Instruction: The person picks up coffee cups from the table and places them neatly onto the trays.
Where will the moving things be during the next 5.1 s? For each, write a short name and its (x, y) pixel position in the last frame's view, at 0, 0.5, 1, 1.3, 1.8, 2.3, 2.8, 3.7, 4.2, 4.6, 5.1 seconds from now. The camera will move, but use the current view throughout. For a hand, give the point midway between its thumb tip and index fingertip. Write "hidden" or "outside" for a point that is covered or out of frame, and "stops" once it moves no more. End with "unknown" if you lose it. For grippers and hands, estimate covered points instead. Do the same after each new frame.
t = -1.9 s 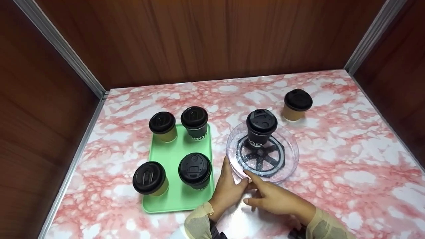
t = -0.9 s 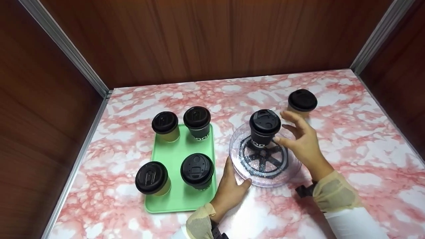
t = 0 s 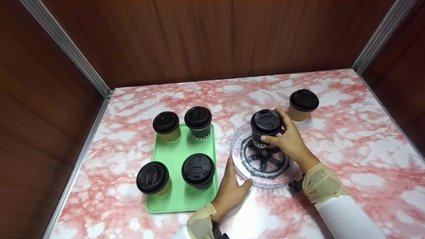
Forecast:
brown paper coffee cup with black lid: (302, 106) (302, 106) (302, 106) (302, 106) (302, 106) (302, 106) (302, 105) (301, 106) (304, 108) (309, 108) (309, 114)
right hand: (272, 120) (270, 122) (269, 122) (271, 121) (294, 113) (316, 101) (313, 96) (306, 102) (307, 103) (312, 102) (312, 109)

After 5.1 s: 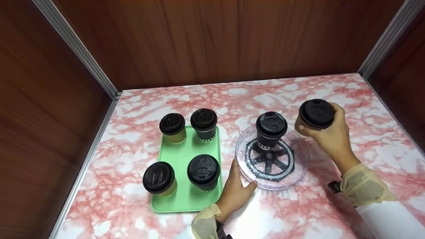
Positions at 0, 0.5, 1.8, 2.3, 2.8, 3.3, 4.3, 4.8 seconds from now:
brown paper coffee cup with black lid: (314, 118) (311, 129) (291, 153) (285, 158) (280, 161) (281, 163) (279, 166) (278, 166)
right hand: (317, 113) (314, 125) (294, 149) (287, 155) (283, 157) (284, 160) stops

